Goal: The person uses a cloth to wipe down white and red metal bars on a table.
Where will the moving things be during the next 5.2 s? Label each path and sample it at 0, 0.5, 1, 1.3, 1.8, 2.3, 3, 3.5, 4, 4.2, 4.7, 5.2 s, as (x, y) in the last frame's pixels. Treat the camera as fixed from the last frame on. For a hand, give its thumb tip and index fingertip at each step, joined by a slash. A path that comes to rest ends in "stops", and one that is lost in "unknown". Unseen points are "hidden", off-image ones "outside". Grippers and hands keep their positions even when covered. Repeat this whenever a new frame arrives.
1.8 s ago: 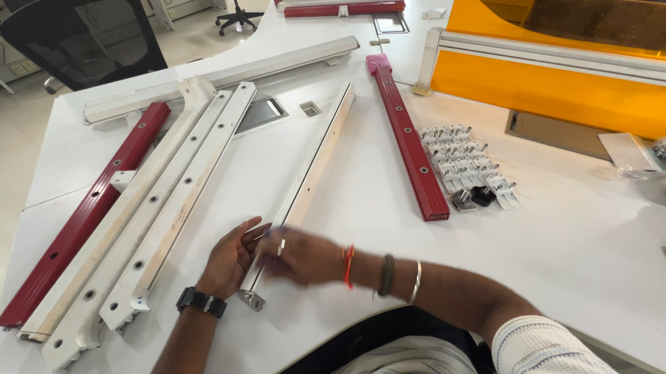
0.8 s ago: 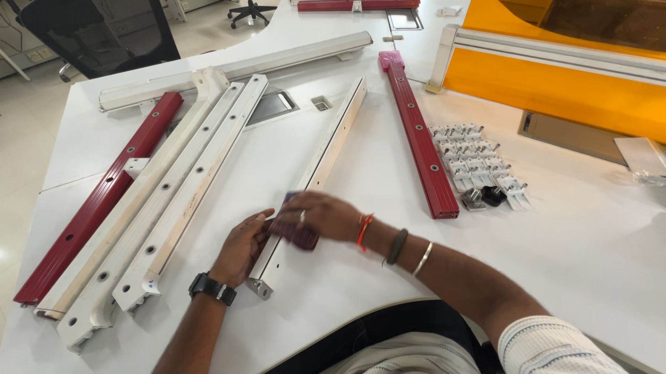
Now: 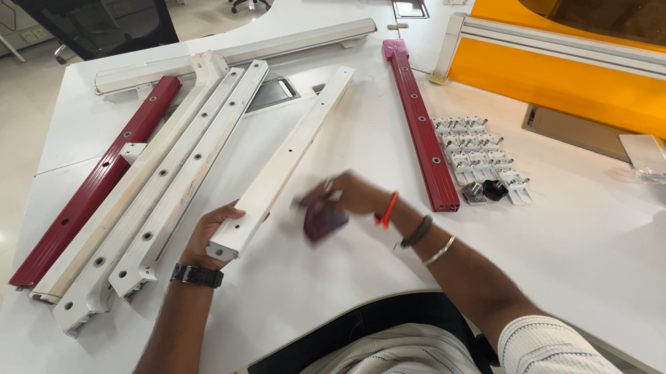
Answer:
straight white metal bar: (288, 156) (281, 158) (295, 161) (310, 163) (313, 164) (313, 178) (316, 180) (310, 191) stops
purple checked cloth: (324, 219) (300, 215) (356, 156) (289, 207) (309, 182) (309, 188) (308, 188) (305, 201) (304, 222) (301, 224) (307, 225) (301, 198)
left hand: (239, 211)/(257, 202) (235, 214)/(255, 205) (259, 226)/(268, 207) (280, 238)/(282, 206) (285, 250)/(275, 216) (275, 260)/(264, 229) (291, 240)/(275, 229) (285, 233)/(276, 236) (284, 218)/(285, 216) (283, 217)/(283, 212) (289, 218)/(293, 199) (270, 208)/(273, 195)
right hand: (321, 209)/(306, 201) (317, 225)/(300, 223) (368, 141)/(370, 142) (300, 212)/(298, 211) (310, 192)/(297, 178) (309, 201)/(295, 186) (308, 203)/(293, 193) (302, 225)/(285, 219) (304, 204)/(319, 194) (305, 206)/(309, 197) (307, 197)/(305, 189) (308, 195)/(307, 184)

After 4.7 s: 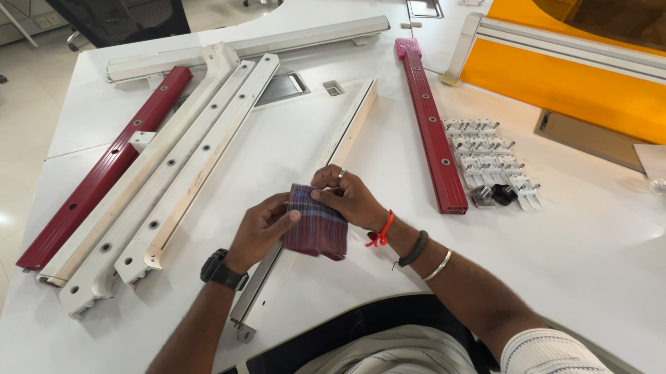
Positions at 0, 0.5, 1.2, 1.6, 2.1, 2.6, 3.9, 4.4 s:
straight white metal bar: (318, 189) (318, 189) (317, 191) (318, 189) (319, 193) (318, 198) (314, 206) (315, 204)
purple checked cloth: (315, 222) (310, 195) (305, 189) (309, 188) (306, 198) (323, 171) (329, 169) (332, 163)
left hand: (298, 214)/(302, 195) (279, 203)/(282, 191) (285, 202)/(289, 198) (300, 241)/(293, 198) (300, 244)/(293, 200) (293, 254)/(291, 207) (307, 246)/(297, 206) (306, 234)/(296, 207)
right hand: (316, 194)/(314, 186) (317, 192)/(317, 181) (304, 227)/(298, 185) (312, 224)/(304, 182) (310, 222)/(300, 196) (331, 194)/(318, 170) (337, 189)/(321, 168) (337, 178)/(325, 158)

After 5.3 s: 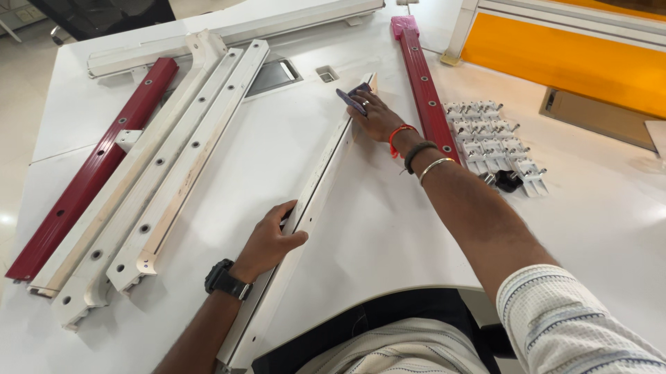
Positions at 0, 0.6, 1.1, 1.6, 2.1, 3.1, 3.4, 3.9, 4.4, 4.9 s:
straight white metal bar: (310, 203) (307, 199) (308, 192) (309, 189) (308, 192) (314, 168) (313, 170) stops
purple checked cloth: (354, 98) (346, 99) (352, 78) (333, 117) (303, 200) (295, 210) (280, 261) (317, 179) (330, 140) (316, 182)
left hand: (306, 235)/(293, 201) (301, 236)/(290, 199) (302, 229)/(291, 195) (298, 219)/(292, 194) (296, 201)/(299, 182) (304, 171)/(305, 155) (303, 168)/(306, 157) (293, 158)/(301, 158) (305, 177)/(301, 162) (305, 181)/(301, 157)
right hand: (351, 109)/(354, 98) (342, 111)/(348, 103) (348, 86)/(352, 80) (336, 133)/(330, 119) (305, 230)/(302, 196) (305, 248)/(284, 228) (294, 298)/(272, 284) (317, 212)/(311, 179) (324, 163)/(330, 129) (313, 214)/(316, 173)

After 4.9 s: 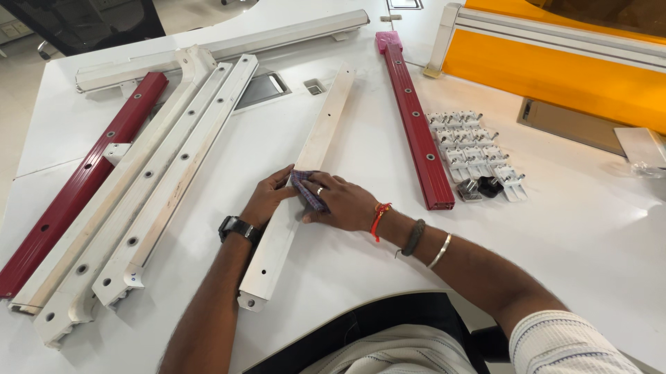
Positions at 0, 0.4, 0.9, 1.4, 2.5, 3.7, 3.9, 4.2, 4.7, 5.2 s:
straight white metal bar: (302, 181) (301, 181) (299, 209) (296, 231) (297, 230) (294, 235) (293, 236) (294, 235) (295, 234) (284, 231)
purple checked cloth: (307, 189) (317, 147) (318, 197) (321, 191) (321, 189) (332, 138) (341, 123) (346, 118) (319, 194) (326, 181)
left hand: (297, 189)/(293, 166) (299, 190)/(292, 165) (293, 234)/(291, 201) (277, 276)/(272, 224) (301, 245)/(288, 208) (295, 254)/(285, 212) (297, 254)/(287, 212) (296, 255)/(287, 213) (303, 250)/(288, 212) (292, 226)/(279, 199)
right hand: (305, 221)/(308, 181) (305, 169)/(321, 137) (317, 221)/(318, 188) (331, 214)/(322, 187) (308, 218)/(328, 173) (330, 136)/(341, 121) (341, 121)/(348, 110) (337, 121)/(352, 106) (313, 190)/(320, 171) (328, 170)/(324, 160)

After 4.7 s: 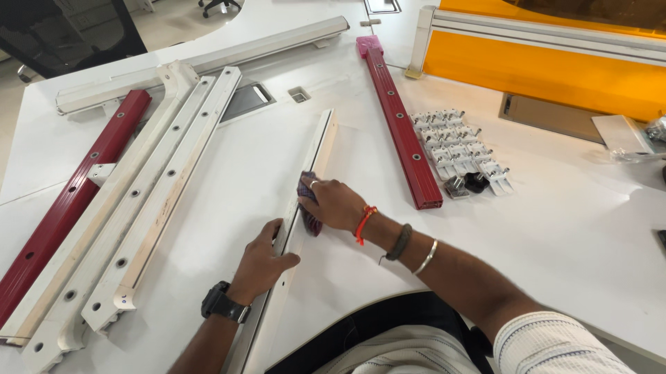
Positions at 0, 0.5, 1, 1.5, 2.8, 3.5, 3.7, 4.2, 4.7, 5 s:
straight white metal bar: (287, 244) (276, 242) (270, 240) (272, 239) (298, 211) (298, 214) (299, 209) (300, 191) (301, 183) (301, 183)
purple checked cloth: (309, 203) (315, 188) (312, 195) (308, 197) (312, 172) (276, 286) (281, 260) (294, 205) (273, 252) (274, 251)
left hand: (295, 259)/(278, 222) (283, 236)/(269, 209) (277, 229)/(268, 209) (277, 228)/(268, 209) (279, 214)/(285, 209) (266, 224)/(278, 215) (268, 223)/(279, 216) (268, 219)/(277, 213) stops
right hand: (302, 199)/(308, 179) (317, 177)/(312, 168) (314, 186)/(307, 173) (308, 190)/(303, 176) (314, 182)/(307, 166) (279, 310)/(260, 293) (283, 270)/(264, 260) (300, 207)/(281, 195) (281, 263)/(262, 260) (283, 261)/(271, 263)

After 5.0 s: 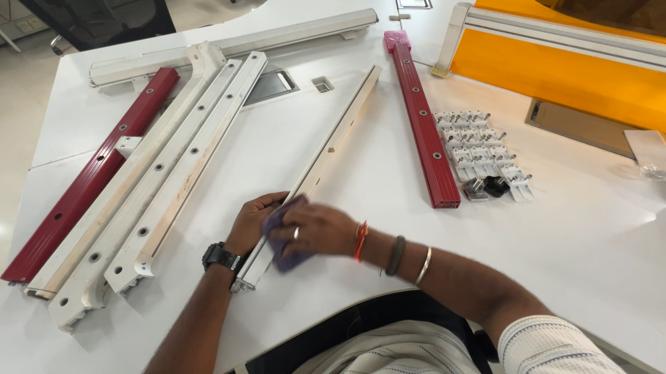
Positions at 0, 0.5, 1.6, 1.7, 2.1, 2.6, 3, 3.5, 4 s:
straight white metal bar: (318, 169) (317, 167) (316, 169) (317, 167) (312, 166) (314, 168) (316, 168) (315, 176) (313, 183)
purple checked cloth: (287, 234) (290, 231) (261, 269) (265, 268) (318, 186) (314, 193) (316, 179) (332, 157) (325, 164)
left hand: (280, 203)/(290, 192) (275, 204)/(289, 192) (274, 201)/(288, 194) (274, 200)/(288, 192) (280, 200)/(289, 195) (282, 197)/(290, 197) (301, 220)/(291, 191) (298, 235)/(287, 201) (303, 222)/(293, 194)
right hand: (295, 244)/(284, 245) (296, 246)/(284, 255) (263, 283)/(241, 288) (270, 277)/(252, 282) (316, 184)/(314, 182) (313, 193)/(311, 188) (307, 211)/(300, 186) (332, 182)/(318, 157) (334, 183)/(317, 177)

